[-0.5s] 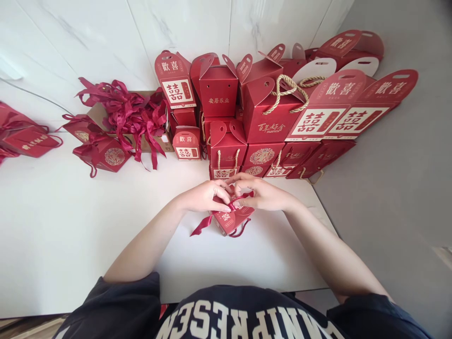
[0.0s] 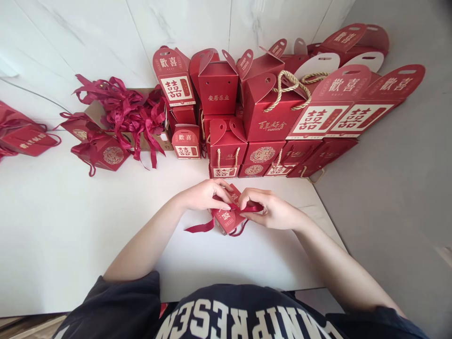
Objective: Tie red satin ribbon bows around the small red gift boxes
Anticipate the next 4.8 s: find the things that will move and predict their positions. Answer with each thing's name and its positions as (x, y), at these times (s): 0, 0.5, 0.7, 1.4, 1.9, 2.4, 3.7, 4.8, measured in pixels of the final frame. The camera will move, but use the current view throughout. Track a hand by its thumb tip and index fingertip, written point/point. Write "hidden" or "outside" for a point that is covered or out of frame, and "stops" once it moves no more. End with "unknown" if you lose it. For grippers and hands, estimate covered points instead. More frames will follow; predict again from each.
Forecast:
red satin ribbon: (234, 208) (231, 207) (228, 208) (228, 217) (215, 220) stops
left hand: (231, 209)/(237, 208) (230, 209)/(236, 209) (233, 211)/(235, 208) (229, 202)/(229, 207) (224, 199)/(227, 202) stops
right hand: (245, 214)/(244, 213) (247, 216)/(238, 218) (245, 217)/(237, 219) (237, 200)/(231, 200) (233, 201)/(232, 201) (234, 203)/(234, 203) (236, 201)/(233, 202) (237, 205)/(237, 202)

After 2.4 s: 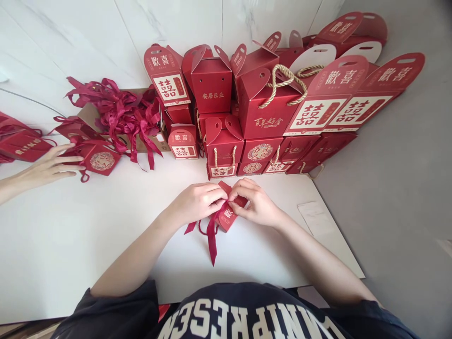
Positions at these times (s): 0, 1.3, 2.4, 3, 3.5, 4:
red satin ribbon: (214, 220) (216, 218) (216, 218) (221, 213) (222, 212) (240, 200)
right hand: (233, 203)/(232, 203) (234, 201)/(231, 202) (236, 205)/(235, 202) (238, 203)/(238, 203) (239, 202)/(239, 205) (281, 181)/(286, 202)

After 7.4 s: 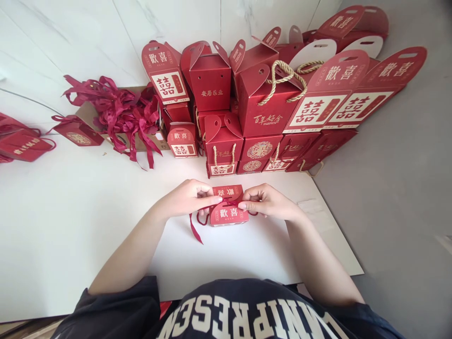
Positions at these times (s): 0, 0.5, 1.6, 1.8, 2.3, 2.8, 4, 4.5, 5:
left hand: (221, 199)/(211, 209) (221, 208)/(207, 212) (212, 206)/(213, 208) (221, 207)/(222, 212) (219, 205)/(217, 208) (226, 209)/(221, 211) (217, 206)/(205, 210) (209, 218)/(207, 221) (225, 202)/(224, 202)
right hand: (239, 204)/(248, 211) (240, 191)/(246, 199) (241, 191)/(250, 199) (241, 192)/(249, 200) (245, 194)/(255, 204) (244, 192)/(249, 203) (242, 199)/(255, 207) (242, 200)/(256, 207) (241, 200)/(250, 209)

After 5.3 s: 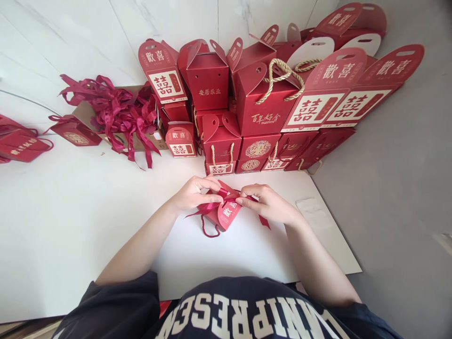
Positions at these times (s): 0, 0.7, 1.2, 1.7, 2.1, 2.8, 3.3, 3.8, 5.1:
red satin ribbon: (225, 199) (219, 201) (213, 205) (217, 201) (218, 201) (218, 199) (221, 198) (221, 197) (218, 197)
left hand: (224, 200)/(223, 199) (222, 207)/(225, 198) (223, 205)/(223, 200) (222, 205)/(225, 200) (206, 210)/(206, 207) (211, 199)/(192, 202) (216, 198)/(208, 201) (213, 196)/(208, 199) (222, 196)/(220, 199)
right hand: (238, 199)/(247, 209) (230, 203)/(224, 205) (227, 203)/(217, 204) (227, 201)/(224, 199) (243, 201)/(249, 202) (233, 197)/(244, 206) (234, 200)/(238, 204) (234, 202)/(238, 204) (236, 194)/(245, 205)

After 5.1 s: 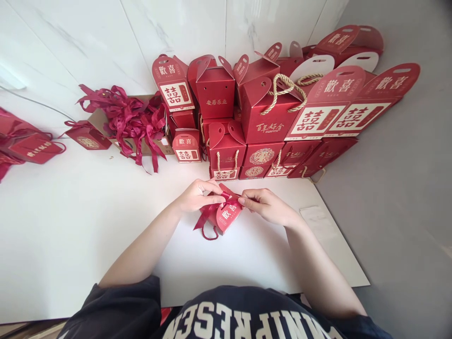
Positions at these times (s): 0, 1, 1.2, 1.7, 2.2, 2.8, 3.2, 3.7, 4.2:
red satin ribbon: (222, 202) (213, 207) (218, 204) (217, 206) (215, 207) (221, 205) (227, 204) (224, 205) (221, 205)
left hand: (227, 201)/(225, 204) (224, 203)/(226, 202) (225, 204)/(222, 199) (225, 201)/(218, 199) (224, 195)/(218, 200) (225, 207)/(222, 204) (218, 204)/(224, 205) (216, 204)/(219, 207) (214, 207)/(209, 208)
right hand: (241, 199)/(249, 210) (228, 205)/(221, 199) (228, 198)/(230, 195) (225, 204)/(226, 199) (229, 203)/(225, 207) (228, 204)/(228, 202) (229, 204)/(230, 202) (227, 198)/(224, 201) (223, 203)/(222, 202)

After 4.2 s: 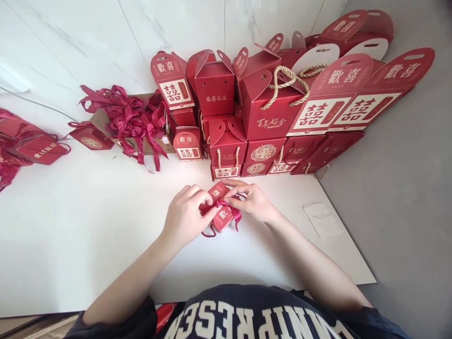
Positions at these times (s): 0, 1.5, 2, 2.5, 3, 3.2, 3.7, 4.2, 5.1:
left hand: (216, 205)/(210, 206) (203, 213)/(195, 211) (192, 201)/(192, 204) (189, 192)/(194, 188) (193, 203)/(195, 202) (195, 195)/(196, 195) (208, 224)/(215, 224) (207, 208)/(212, 197) (205, 205)/(210, 203)
right hand: (225, 200)/(223, 200) (238, 189)/(238, 193) (238, 190)/(237, 195) (236, 195)/(234, 195) (227, 205)/(219, 199) (228, 202)/(218, 199) (231, 202)/(221, 192) (228, 210)/(233, 201) (232, 217)/(225, 219)

